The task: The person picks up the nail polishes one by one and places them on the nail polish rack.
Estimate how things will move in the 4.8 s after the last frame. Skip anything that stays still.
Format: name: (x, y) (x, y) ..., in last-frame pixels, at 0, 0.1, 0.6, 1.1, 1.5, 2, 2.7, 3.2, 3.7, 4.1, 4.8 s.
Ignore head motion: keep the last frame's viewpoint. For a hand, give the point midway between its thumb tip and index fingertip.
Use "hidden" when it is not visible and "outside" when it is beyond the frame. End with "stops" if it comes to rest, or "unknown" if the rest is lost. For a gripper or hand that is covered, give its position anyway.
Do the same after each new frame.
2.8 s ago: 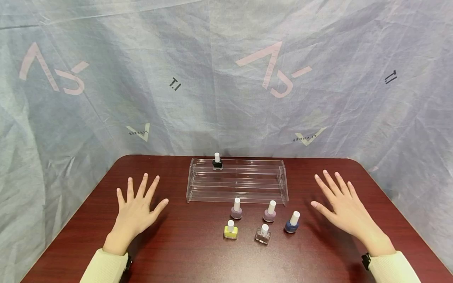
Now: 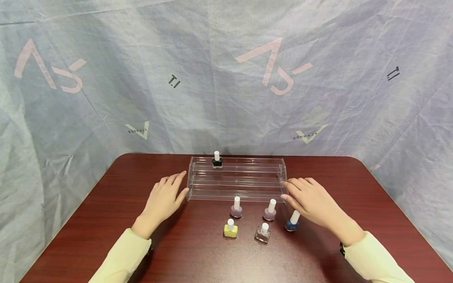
light lilac nail polish bottle: (270, 211) (270, 211) (270, 211) (270, 211) (269, 212) (270, 212) (270, 210) (270, 204) (270, 192) (270, 183) (268, 170)
right hand: (282, 191) (280, 192) (270, 197) (268, 203) (269, 207) (274, 207) (276, 205) (275, 198) (275, 186) (274, 176) (271, 163)

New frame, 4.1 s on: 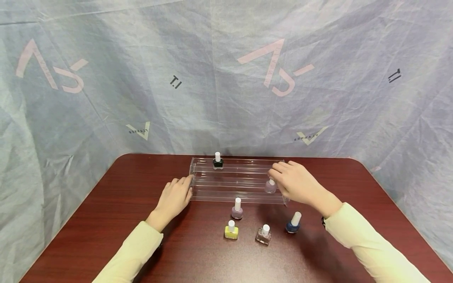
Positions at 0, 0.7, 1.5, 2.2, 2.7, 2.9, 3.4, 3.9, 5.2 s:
light lilac nail polish bottle: (271, 184) (269, 171) (260, 162) (256, 159) stops
right hand: (275, 177) (272, 164) (263, 154) (258, 152) (255, 153) stops

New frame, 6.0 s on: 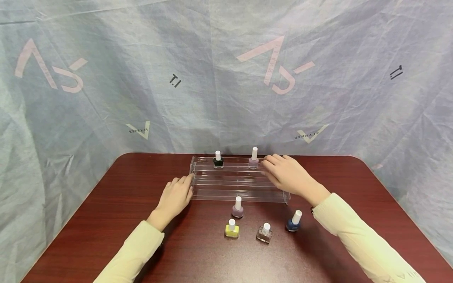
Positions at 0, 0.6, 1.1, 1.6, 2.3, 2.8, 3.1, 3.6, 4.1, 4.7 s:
right hand: (263, 171) (270, 181) (276, 189) (282, 198) (288, 209) (291, 214) (292, 216) (293, 219) (295, 220) (291, 215)

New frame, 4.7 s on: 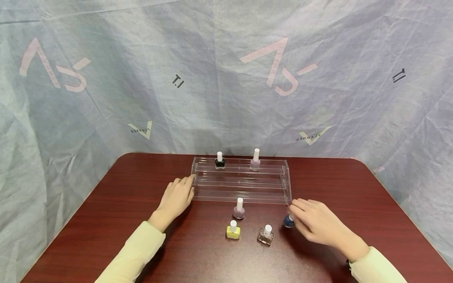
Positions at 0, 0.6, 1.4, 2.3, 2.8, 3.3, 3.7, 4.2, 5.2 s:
dark blue nail polish bottle: (290, 219) (281, 211) (265, 197) (252, 184) (244, 178) (236, 174) (230, 173) (224, 174) (219, 174)
right hand: (293, 217) (284, 208) (270, 194) (255, 181) (246, 175) (237, 171) (230, 169) (224, 170) (220, 170)

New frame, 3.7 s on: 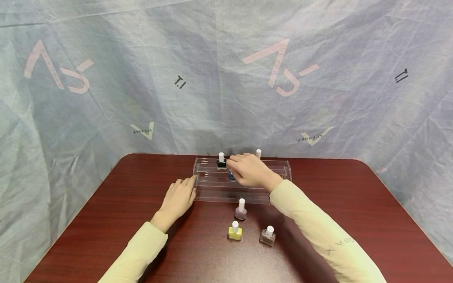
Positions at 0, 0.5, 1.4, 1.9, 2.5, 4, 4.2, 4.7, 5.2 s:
dark blue nail polish bottle: (232, 174) (226, 174) (221, 175) stops
right hand: (232, 170) (226, 170) (221, 171) (219, 170) (218, 169) (235, 181) (237, 182) (239, 192) (240, 202)

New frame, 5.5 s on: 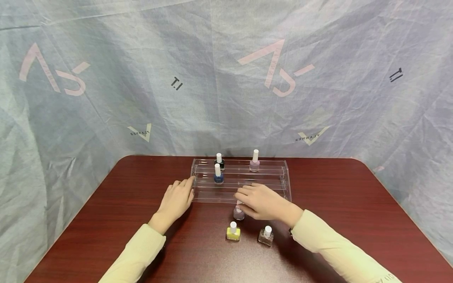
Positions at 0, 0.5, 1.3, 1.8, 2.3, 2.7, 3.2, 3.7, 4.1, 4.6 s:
mauve nail polish bottle: (239, 211) (239, 211) (239, 211) (240, 209) (244, 200) (250, 192) (254, 183) (258, 176) stops
right hand: (239, 205) (240, 208) (242, 206) (243, 204) (247, 196) (253, 189) (257, 177) (261, 168) stops

